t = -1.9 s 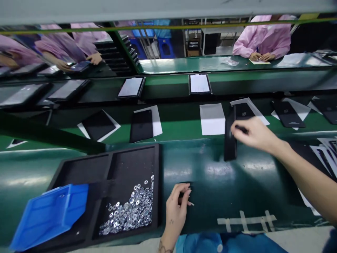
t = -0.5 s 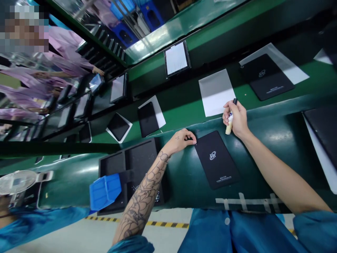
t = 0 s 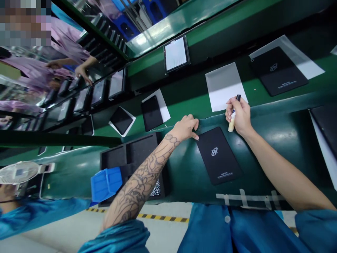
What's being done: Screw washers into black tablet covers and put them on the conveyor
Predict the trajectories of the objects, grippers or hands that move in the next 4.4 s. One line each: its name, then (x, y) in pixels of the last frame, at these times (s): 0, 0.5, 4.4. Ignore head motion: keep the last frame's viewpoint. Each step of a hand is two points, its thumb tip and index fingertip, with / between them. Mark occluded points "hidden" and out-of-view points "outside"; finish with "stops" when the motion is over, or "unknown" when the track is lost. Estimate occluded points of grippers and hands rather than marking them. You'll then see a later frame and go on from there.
black and cream pen-shaped tool: (234, 113) (209, 127) hidden
left hand: (197, 139)/(195, 130) (204, 130)/(207, 122) (188, 178)/(193, 178)
right hand: (232, 95)/(230, 103) (196, 125)/(212, 137) unknown

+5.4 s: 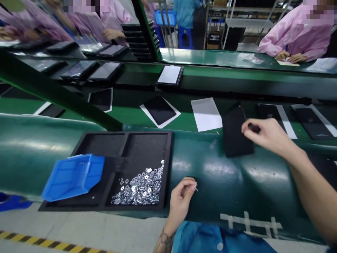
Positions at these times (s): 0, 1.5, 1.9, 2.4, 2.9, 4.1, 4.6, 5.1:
black tablet cover: (237, 131) (222, 167) stops
black and cream pen-shaped tool: (254, 128) (245, 147) (245, 147) (249, 145) (222, 136) (219, 138) (213, 145) (255, 198)
small silver washer: hidden hidden hidden hidden hidden (147, 169) (199, 173) (223, 186)
left hand: (194, 184)/(195, 185) (211, 144)/(209, 145) (209, 144)/(208, 144) (208, 144)/(212, 137) (166, 156)/(163, 156) (145, 172)/(147, 170) (194, 177)/(199, 172) (220, 187)/(223, 187)
right hand: (241, 131)/(240, 133) (243, 134)/(239, 140) (243, 134)/(240, 140) (246, 131)/(246, 145) (215, 125)/(222, 140) (207, 137)/(218, 145) (204, 139)/(216, 148) (243, 189)/(241, 178)

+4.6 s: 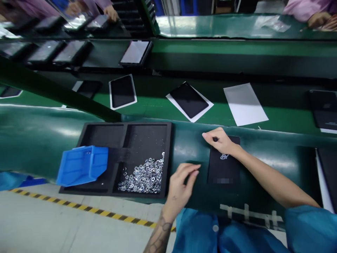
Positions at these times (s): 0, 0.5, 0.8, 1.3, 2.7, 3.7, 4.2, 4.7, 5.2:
black tablet cover: (224, 160) (224, 160) (227, 156) (228, 152) (277, 105) stops
black tablet cover: (189, 100) (189, 100) (189, 100) (189, 100) (251, 135) (234, 162) stops
black and cream pen-shaped tool: (215, 139) (257, 193) (259, 177) (254, 163) (271, 140) (271, 139) (270, 140) (270, 141) (243, 133)
small silver washer: (200, 167) (225, 180) (223, 178) (220, 174) (201, 174) (221, 139) stops
left hand: (194, 171)/(199, 166) (222, 181)/(224, 181) (222, 176)/(219, 176) (216, 173)/(213, 174) (199, 171)/(200, 174) (219, 139)/(216, 139) (219, 140)/(216, 139) (211, 137)/(219, 129) (210, 135)/(208, 131)
right hand: (206, 133)/(219, 142) (246, 184)/(245, 171) (243, 165)/(241, 161) (240, 151)/(239, 145) (257, 139)/(255, 140) (275, 123)/(265, 130) (275, 122)/(264, 131) (275, 123)/(264, 132) (242, 121)/(241, 137)

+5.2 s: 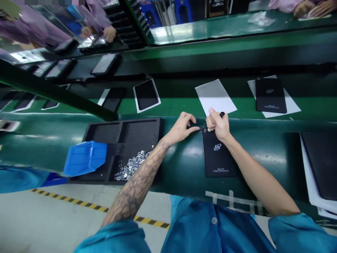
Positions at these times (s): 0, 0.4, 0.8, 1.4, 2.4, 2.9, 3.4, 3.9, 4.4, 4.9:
black tablet cover: (219, 153) (219, 153) (219, 153) (219, 153) (219, 153) (228, 121) (235, 97) (249, 98) stops
black tablet cover: (146, 94) (146, 94) (146, 94) (146, 94) (146, 94) (146, 94) (146, 94) (171, 94) (204, 111) (202, 150)
black and cream pen-shaped tool: (217, 120) (208, 118) (209, 121) (212, 125) (249, 137) (236, 109) (227, 90) (216, 104) (200, 124) (204, 132)
small silver washer: (205, 130) (205, 130) (205, 130) (205, 130) (205, 130) hidden hidden hidden hidden (234, 84)
left hand: (196, 128)/(193, 124) (137, 160)/(135, 154) (140, 159)/(142, 157) (128, 151)/(131, 152) (210, 178)/(213, 183) (208, 176)/(212, 180) (187, 167)/(191, 166) (186, 166)/(192, 167) (185, 168)/(189, 170) (180, 142)/(181, 144)
right hand: (211, 107)/(219, 126) (196, 111)/(208, 128) unknown

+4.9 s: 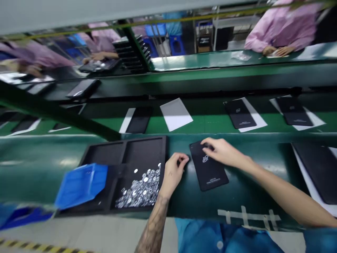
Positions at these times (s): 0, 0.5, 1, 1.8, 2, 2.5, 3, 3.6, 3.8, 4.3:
black and cream pen-shaped tool: (211, 148) (230, 144) (229, 144) (204, 134) (195, 134) (190, 137) (191, 134) (191, 139) stops
left hand: (187, 159)/(188, 161) (191, 147)/(189, 148) (190, 147)/(188, 147) (191, 147)/(188, 138) (173, 147)/(168, 150) (139, 170)/(136, 164) (137, 174)/(137, 171) (200, 179)/(202, 178) (212, 184)/(214, 182) (209, 183)/(211, 181)
right hand: (204, 151)/(202, 149) (224, 133)/(221, 135) (223, 133)/(220, 136) (197, 125)/(205, 141) (185, 126)/(196, 140) (180, 135)/(193, 146) (180, 130)/(193, 143) (179, 136)/(192, 146) (180, 137)/(193, 147) (179, 139)/(195, 145)

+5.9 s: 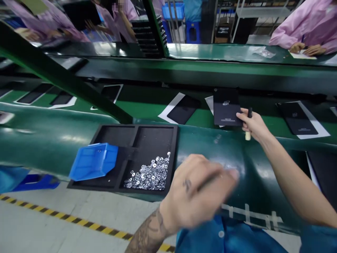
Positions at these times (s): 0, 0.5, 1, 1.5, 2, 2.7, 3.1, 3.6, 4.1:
black tablet cover: (227, 107) (235, 110) stops
black tablet cover: (183, 110) (183, 110) (182, 106) (243, 112) (245, 169) (240, 178) (240, 177) (236, 178) (234, 176)
black and cream pen-shaped tool: (249, 124) (197, 113) (219, 112) (259, 110) (220, 172) (239, 153) stops
right hand: (236, 119)/(238, 115) (192, 115)/(197, 118) (194, 108)/(197, 98) (246, 113)/(246, 120) (221, 172)/(218, 166) (231, 158)/(236, 152) stops

